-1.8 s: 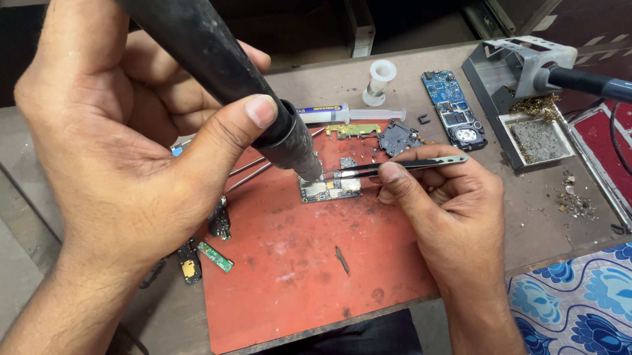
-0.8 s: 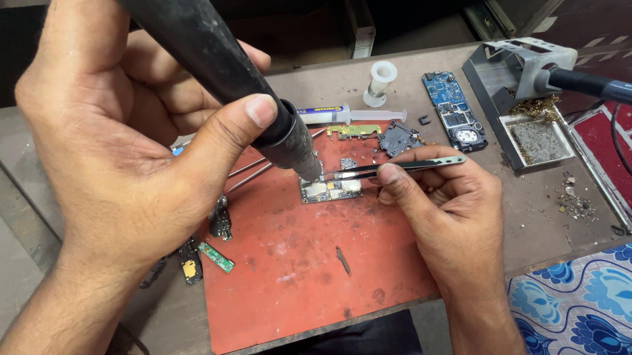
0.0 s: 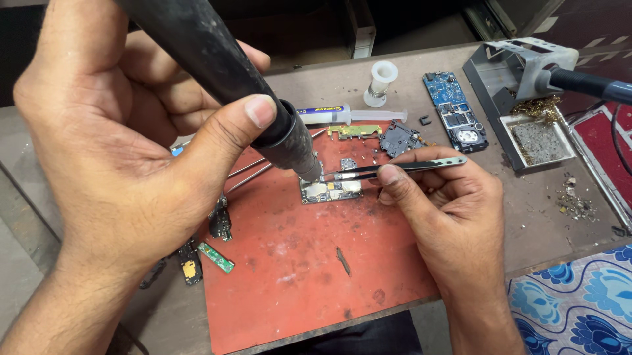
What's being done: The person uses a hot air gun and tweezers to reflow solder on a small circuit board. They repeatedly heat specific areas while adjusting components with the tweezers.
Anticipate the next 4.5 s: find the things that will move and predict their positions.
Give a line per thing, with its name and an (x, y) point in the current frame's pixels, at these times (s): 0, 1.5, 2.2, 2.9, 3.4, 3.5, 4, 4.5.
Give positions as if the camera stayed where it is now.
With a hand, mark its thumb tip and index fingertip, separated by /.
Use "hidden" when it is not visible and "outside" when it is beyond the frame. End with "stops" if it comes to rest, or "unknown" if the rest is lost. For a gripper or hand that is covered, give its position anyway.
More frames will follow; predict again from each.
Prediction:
black hot air gun: (233, 79) (231, 78) (231, 79) (227, 81) (224, 78) (221, 77) (204, 73) (203, 74)
left hand: (256, 91)/outside (252, 93)/outside (255, 91)/outside (251, 91)/outside (249, 86)/outside (247, 84)/outside (225, 78)/outside (210, 69)/outside

